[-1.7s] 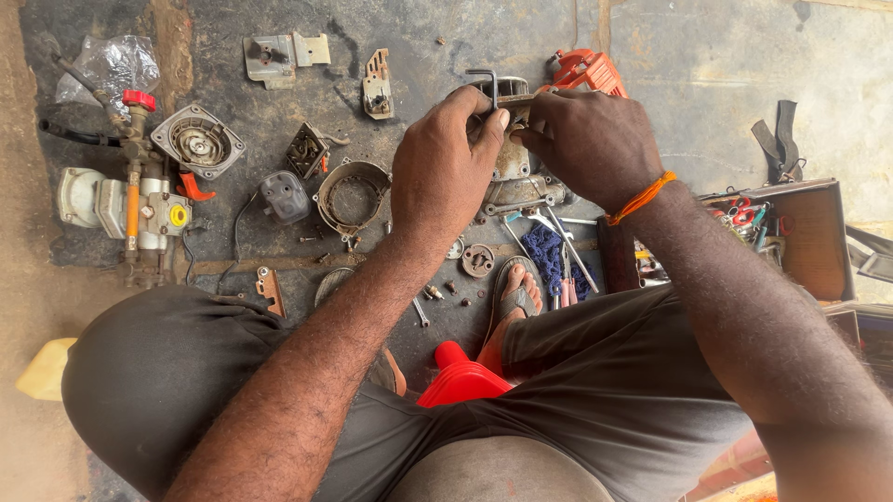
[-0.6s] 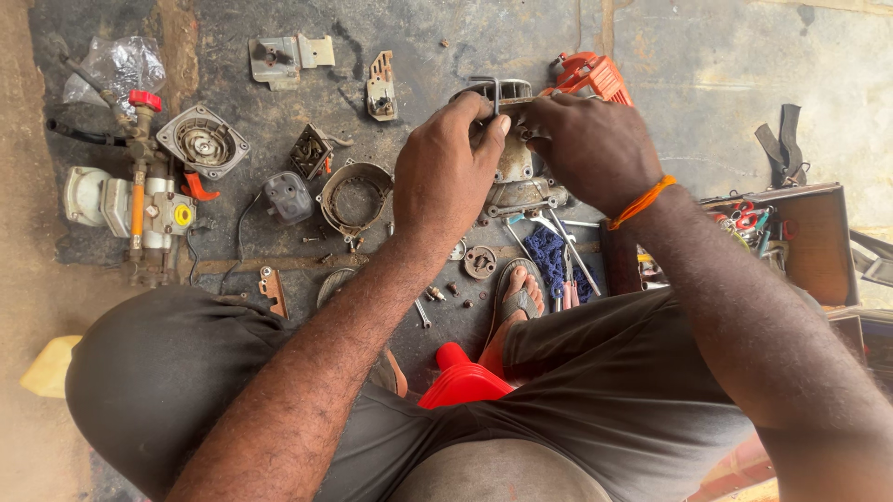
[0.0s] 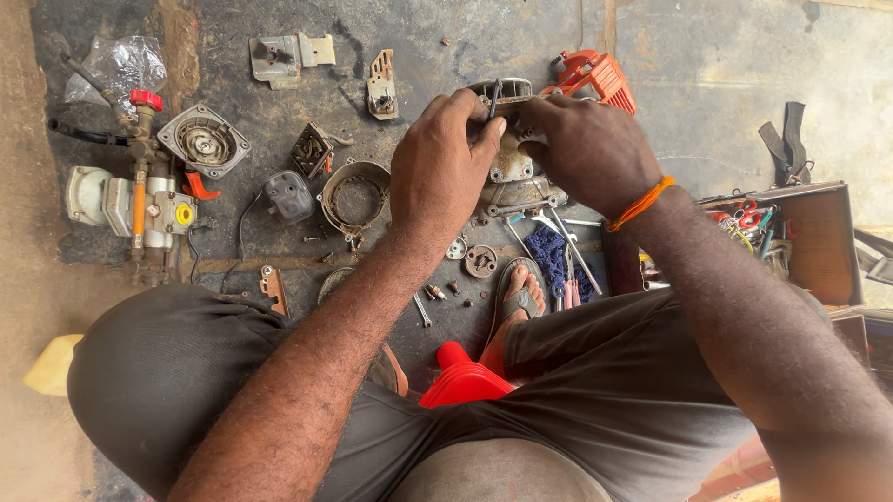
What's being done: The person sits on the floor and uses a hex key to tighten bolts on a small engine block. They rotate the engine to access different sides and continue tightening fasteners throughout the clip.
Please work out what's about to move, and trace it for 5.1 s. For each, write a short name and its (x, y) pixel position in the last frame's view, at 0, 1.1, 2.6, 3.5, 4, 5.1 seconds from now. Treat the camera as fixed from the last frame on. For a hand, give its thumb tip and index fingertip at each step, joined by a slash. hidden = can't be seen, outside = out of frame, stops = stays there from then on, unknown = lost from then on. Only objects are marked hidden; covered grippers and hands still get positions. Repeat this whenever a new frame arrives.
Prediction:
L-shaped hex key: (494, 98) (464, 27) (473, 70) (459, 75) stops
left hand: (501, 125)/(479, 126) (467, 44)/(475, 10) (492, 108)/(477, 106) (485, 109)/(463, 115) stops

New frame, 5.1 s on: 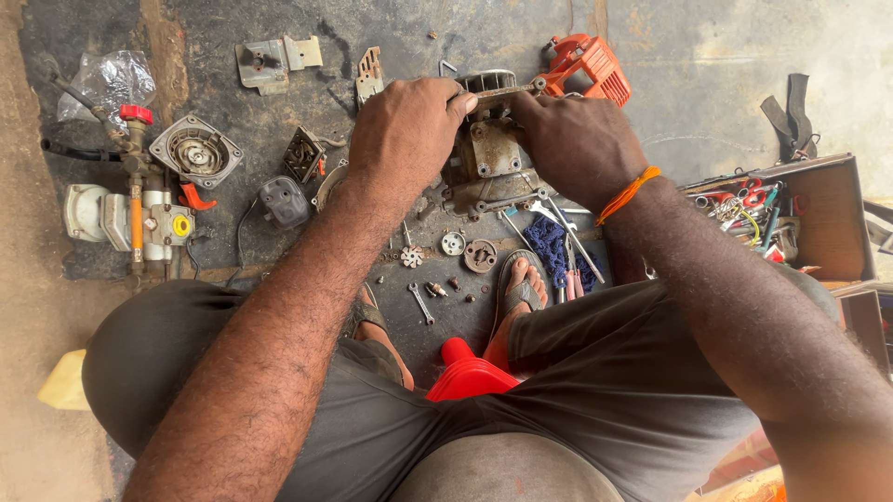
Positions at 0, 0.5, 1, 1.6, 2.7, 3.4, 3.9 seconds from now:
L-shaped hex key: (445, 68) (445, 68) (445, 69) (448, 69) (444, 69) (445, 70) (494, 51)
left hand: (473, 100)/(452, 110) (474, 101)/(453, 109) (474, 101)/(452, 112) (476, 103)/(455, 106) (473, 101)/(450, 109) (476, 104)/(453, 113) (468, 91)/(478, 76)
right hand: (515, 131)/(524, 106) (515, 129)/(517, 105) (514, 123)/(503, 107) (507, 129)/(506, 106) (502, 133)/(524, 119) (509, 131)/(522, 114) (508, 137)/(527, 120)

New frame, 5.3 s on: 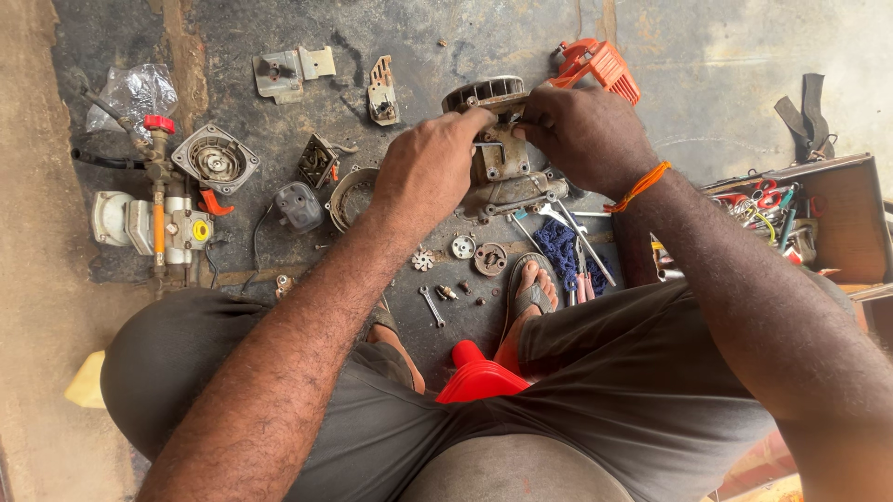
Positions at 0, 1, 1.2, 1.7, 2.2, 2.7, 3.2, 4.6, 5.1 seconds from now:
right hand: (520, 132)/(532, 119) (531, 134)/(534, 116) (536, 130)/(541, 124) (520, 131)/(536, 118) (517, 138)/(544, 124) (531, 128)/(523, 111) (535, 122)/(548, 121) (522, 132)/(537, 116) (520, 132)/(547, 121)

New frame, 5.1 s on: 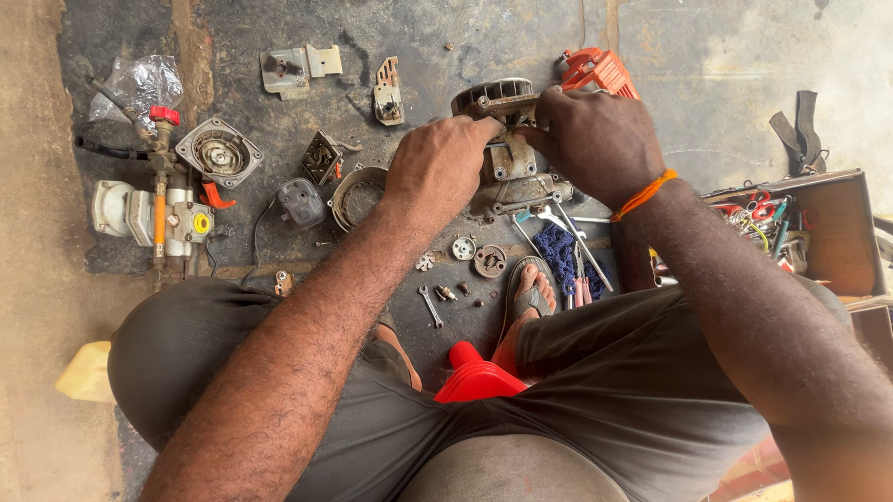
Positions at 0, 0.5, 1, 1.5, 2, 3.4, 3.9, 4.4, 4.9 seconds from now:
L-shaped hex key: (493, 146) (495, 146) (490, 147) (441, 143) (405, 238) (436, 92) (451, 86) (466, 81) (478, 81)
left hand: (469, 148)/(485, 131) (472, 145)/(487, 129) (465, 150)/(487, 129) (401, 155)/(424, 134) (383, 259)/(385, 221) (415, 115)/(422, 117) (489, 116)/(476, 96) (483, 127)/(468, 114) (498, 123)/(468, 109)
right hand: (525, 135)/(551, 124) (525, 139)/(543, 122) (534, 141)/(539, 119) (651, 179)/(667, 113) (670, 210)/(672, 142) (541, 138)/(533, 125) (517, 141)/(539, 129) (526, 138)/(530, 116) (528, 136)/(534, 122)

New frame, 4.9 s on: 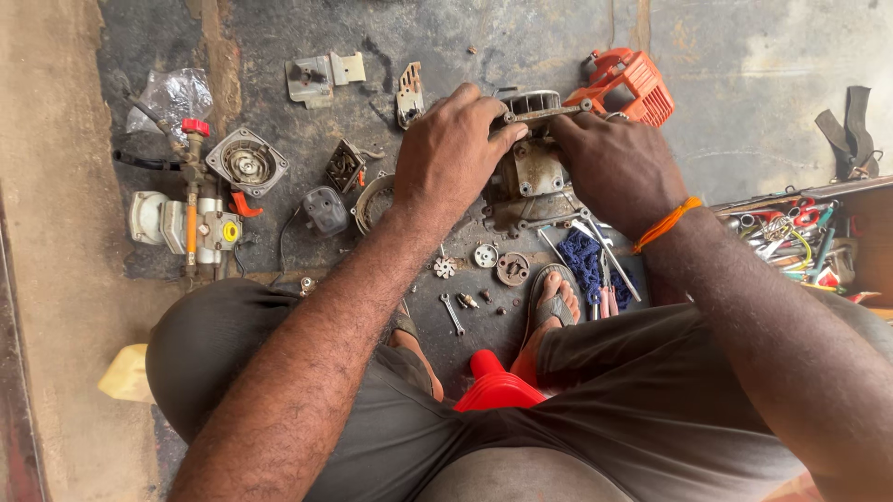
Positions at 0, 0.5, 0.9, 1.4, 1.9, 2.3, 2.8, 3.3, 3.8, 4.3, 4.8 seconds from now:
L-shaped hex key: (502, 91) (493, 89) (492, 90) (489, 91) (488, 92) (486, 93) (487, 91) (481, 91) (480, 91) hidden hidden
right hand: (554, 147)/(560, 131) (553, 148)/(548, 123) (551, 146)/(565, 135) (553, 156)/(566, 134) (553, 151)/(538, 130) (545, 152)/(553, 134) (547, 151)/(563, 136) (552, 148)/(565, 131) (552, 158)/(571, 136) (560, 146)/(546, 126) (552, 146)/(545, 128)

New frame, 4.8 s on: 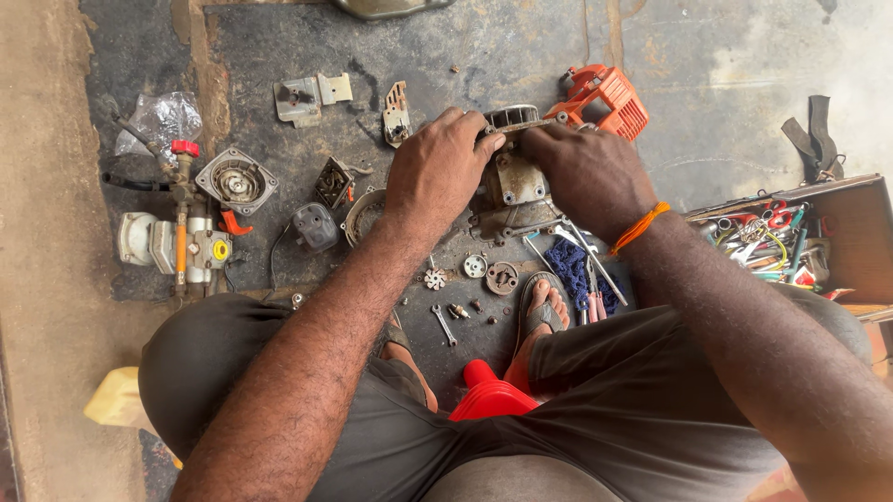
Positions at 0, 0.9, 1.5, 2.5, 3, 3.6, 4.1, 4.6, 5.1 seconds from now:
L-shaped hex key: hidden (465, 109) (462, 108) (453, 106) (448, 105) (457, 107) (452, 99) (504, 113) (556, 133)
left hand: (498, 143)/(474, 136) (502, 140)/(477, 133) (499, 142)/(476, 134) (451, 146)/(427, 129) (490, 143)/(463, 126) (496, 136)/(470, 134) (482, 120)/(463, 118) (513, 114)/(515, 107) (493, 135)/(487, 109)
right hand: (535, 156)/(527, 139) (531, 157)/(549, 145) (534, 164)/(553, 148) (504, 156)/(496, 135) (537, 149)/(553, 143) (535, 158)/(533, 136) (526, 161)/(536, 141) (547, 145)/(534, 119) (588, 138)/(581, 128)

